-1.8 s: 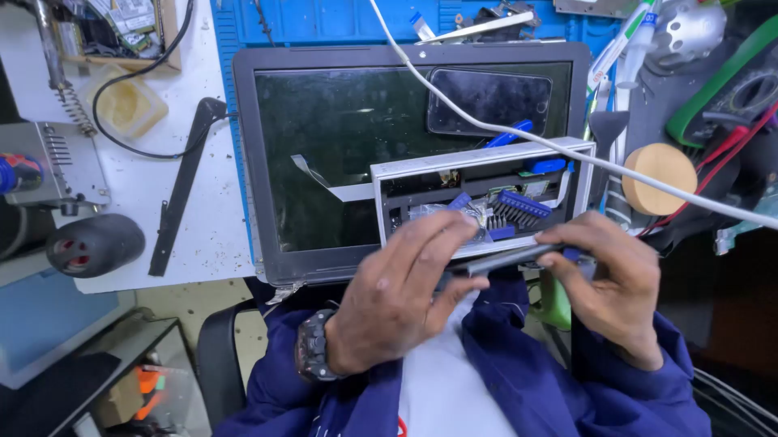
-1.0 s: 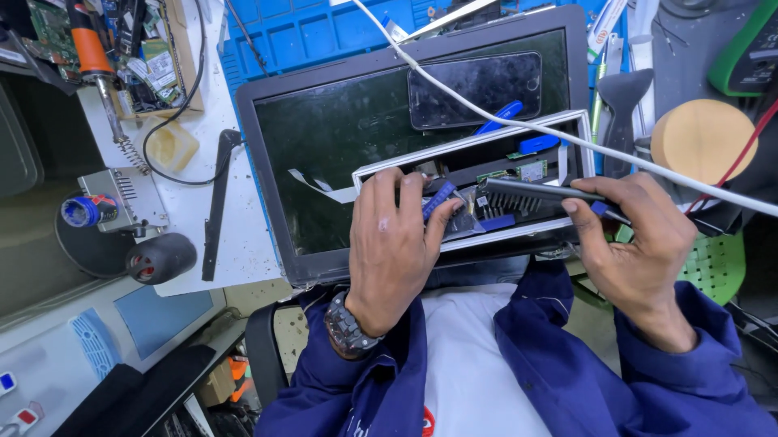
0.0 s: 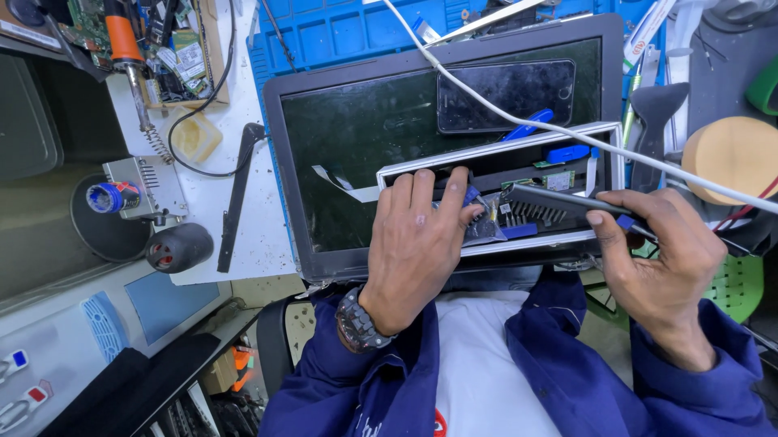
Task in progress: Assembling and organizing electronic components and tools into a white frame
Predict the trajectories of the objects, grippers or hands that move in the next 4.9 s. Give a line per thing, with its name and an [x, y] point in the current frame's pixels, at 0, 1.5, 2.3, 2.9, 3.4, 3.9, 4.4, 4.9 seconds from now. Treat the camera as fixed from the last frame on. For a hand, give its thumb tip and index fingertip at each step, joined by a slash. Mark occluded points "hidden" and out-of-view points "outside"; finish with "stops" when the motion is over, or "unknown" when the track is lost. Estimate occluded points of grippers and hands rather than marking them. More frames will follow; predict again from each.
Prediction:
white-framed tool box: [501, 197] [495, 199] [485, 206] [492, 207] [493, 208] [496, 207] [496, 203] [495, 197]
dark gray flat screwdriver case: [571, 203] [573, 204] [514, 238] [511, 240] [509, 241] [512, 241] stops
purple screwdriver bit holder: [631, 226] [630, 225] [565, 240] [565, 251] stops
left hand: [479, 202]/[459, 168] [428, 190]/[444, 177] [407, 193]/[420, 182] [441, 188]/[432, 193] [447, 190]/[430, 180] [441, 189]/[442, 172] [440, 181]/[439, 188] [448, 180]/[439, 177]
right hand: [595, 206]/[606, 197] [594, 206]/[605, 198] [540, 230]/[542, 209] [534, 234]/[538, 216] [534, 236]/[538, 219] [536, 235]/[540, 219] stops

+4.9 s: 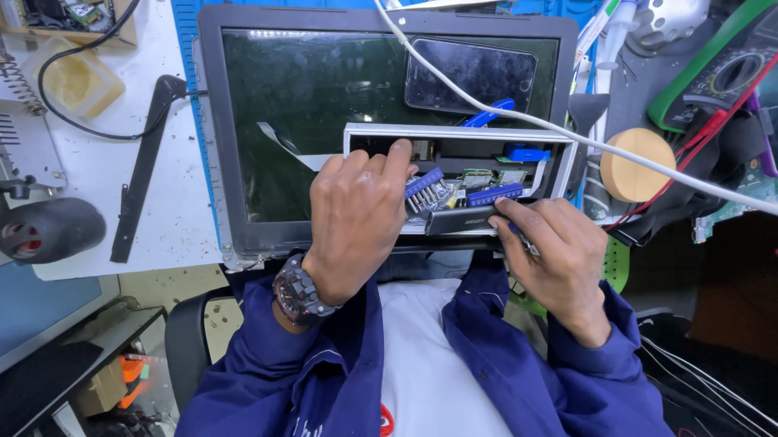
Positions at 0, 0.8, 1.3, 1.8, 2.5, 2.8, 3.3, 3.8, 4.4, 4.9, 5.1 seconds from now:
white-framed tool box: [457, 181] [458, 180] [456, 179] [456, 179] [431, 183] [424, 186] [432, 177] [432, 177] [438, 165] [442, 184] [444, 190]
purple screwdriver bit holder: [523, 238] [523, 237] hidden hidden hidden hidden hidden hidden [486, 230] [407, 203] [388, 187]
small green circuit board: [419, 151] [422, 162] [417, 168] [329, 197] hidden hidden hidden hidden hidden hidden hidden
left hand: [412, 161]/[402, 157] [413, 156]/[403, 170] [407, 177]/[397, 179] [316, 207]/[330, 156] [385, 248]/[379, 228] [378, 252]/[374, 231] [335, 248]/[397, 255] [367, 250]/[341, 287] [383, 219]/[361, 210] [373, 235]/[368, 246] [369, 235]/[358, 256]
right hand: [494, 214]/[500, 202] [493, 214]/[498, 202] [494, 214]/[497, 202] [514, 214]/[514, 204] [447, 163]/[383, 147] [411, 158]/[409, 159] [361, 290]/[368, 278] [434, 254]/[416, 239] [494, 235]/[469, 208] [434, 212]/[431, 203] [404, 196]/[417, 194]

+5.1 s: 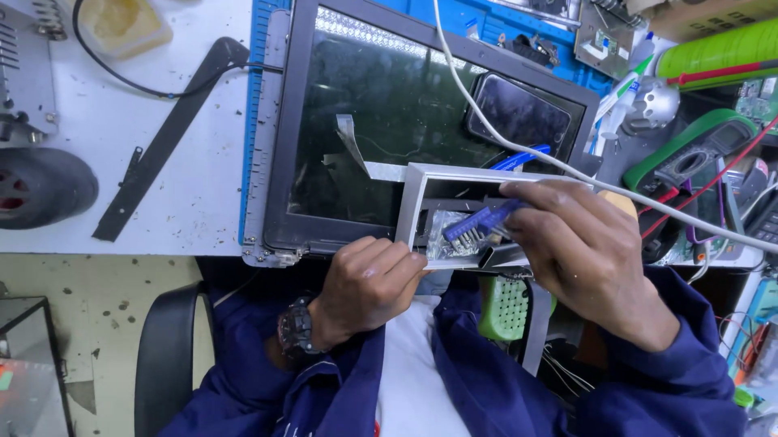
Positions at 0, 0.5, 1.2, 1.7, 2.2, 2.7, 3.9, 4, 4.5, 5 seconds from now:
purple screwdriver bit holder: [500, 216] [442, 191] [438, 188] [437, 187] [434, 192] stops
purple screwdriver bit holder: [464, 228] [464, 228] [464, 228] [464, 228] [464, 228] [458, 241] [430, 203] [433, 201] [442, 202] [442, 202]
left hand: [424, 253]/[410, 273] [436, 270]/[395, 275] [431, 265]/[393, 274] [435, 264]/[393, 275] [452, 282]/[416, 282] [455, 282]/[418, 281] [452, 279]/[416, 280] stops
right hand: [520, 227]/[516, 226] [466, 196]/[451, 186] [464, 190]/[451, 191] [443, 178]/[440, 170] [434, 198]/[442, 168] [466, 269]/[480, 237] [477, 210]/[442, 195] [460, 205]/[451, 195] [478, 203]/[485, 203] [503, 212]/[498, 209]

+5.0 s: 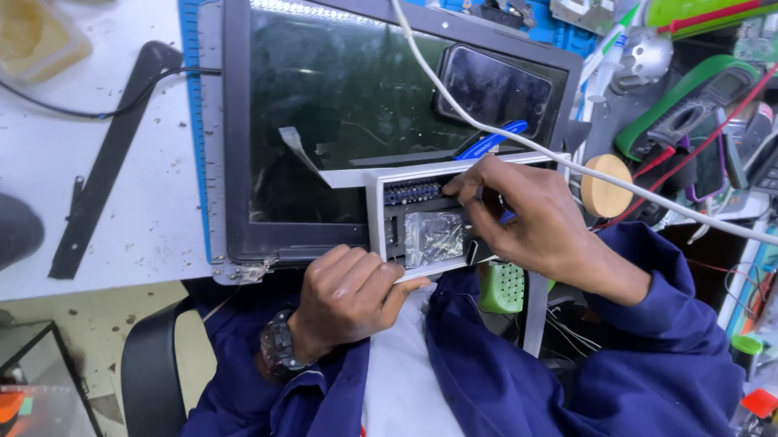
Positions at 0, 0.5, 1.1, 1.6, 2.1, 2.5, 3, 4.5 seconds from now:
purple screwdriver bit holder: hidden [522, 212] [503, 220] [583, 204] [548, 214] [505, 190] [476, 183] [480, 179]
right hand: [479, 200]/[472, 199] [548, 199]/[544, 195] [540, 213]/[517, 202] [596, 203]/[577, 194] [547, 222]/[547, 201] [538, 187]/[508, 179] [503, 187]/[478, 177] [499, 203]/[494, 178]

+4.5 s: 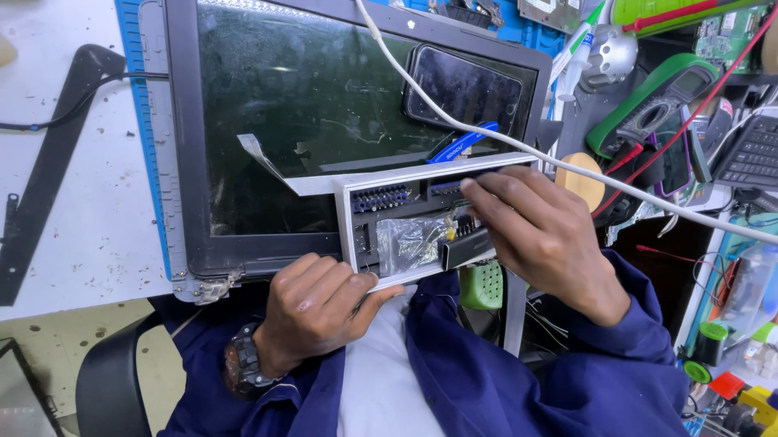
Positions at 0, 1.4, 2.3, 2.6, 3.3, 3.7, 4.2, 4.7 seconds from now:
white-framed tool box: [438, 221] [443, 226] [451, 230] [444, 225] stops
dark gray flat screwdriver case: [472, 249] [474, 251] [458, 320] [422, 286] [415, 300] stops
small blue plastic pry tool: [510, 178] [510, 178] [510, 178] [499, 180] [509, 182] [531, 204] [501, 231] hidden
left hand: [405, 291]/[368, 284] [406, 295]/[372, 275] [428, 317]/[428, 304] [412, 312]/[393, 280] [393, 326]/[377, 294] stops
right hand: [472, 211]/[466, 186] [465, 281]/[432, 192] [519, 288]/[449, 312] [520, 189]/[507, 170] [516, 184]/[500, 181] [539, 219]/[541, 211] [502, 249]/[487, 235] [461, 254]/[460, 228]

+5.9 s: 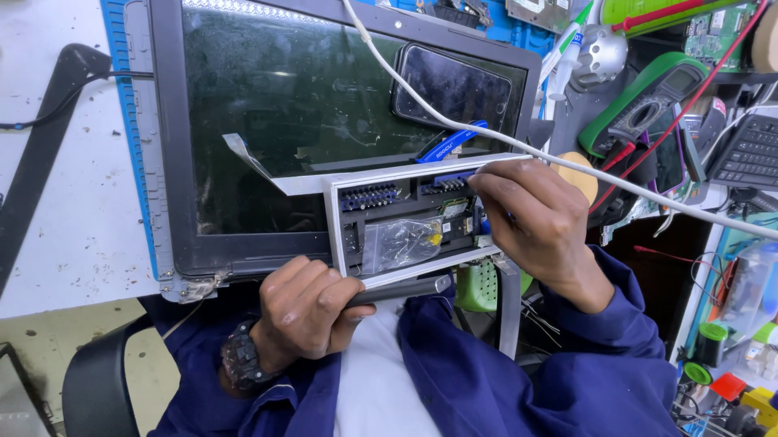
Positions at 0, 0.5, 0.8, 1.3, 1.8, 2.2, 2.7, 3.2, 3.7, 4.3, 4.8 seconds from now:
dark gray flat screwdriver case: [399, 289] [402, 286] [402, 286] [401, 286] [402, 285] [403, 285] [402, 291] [397, 289] [402, 305] stops
purple screwdriver bit holder: [370, 193] [370, 193] [370, 193] [370, 193] [370, 193] [370, 193] [370, 199] [372, 203] [519, 176] [485, 172] [482, 168]
purple screwdriver bit holder: [453, 180] [440, 186] [436, 187] [430, 185] [432, 187] [437, 187] stops
left hand: [370, 313]/[358, 286] [376, 316]/[365, 285] [374, 318]/[366, 285] [374, 316]/[366, 283] [377, 310]/[361, 282] [376, 317]/[368, 284] [373, 323]/[365, 289] [367, 320]/[360, 287] [371, 329]/[362, 296] [378, 330]/[368, 297] [378, 327]/[369, 296]
right hand: [487, 180]/[474, 182] [466, 189]/[450, 186] [471, 195]/[446, 185] [459, 209]/[430, 185] [483, 208]/[444, 179] [467, 211]/[444, 191] [424, 213]/[402, 197] [403, 207]/[390, 197] [560, 176]/[542, 176] [546, 171]/[511, 170] [512, 162]/[500, 162]

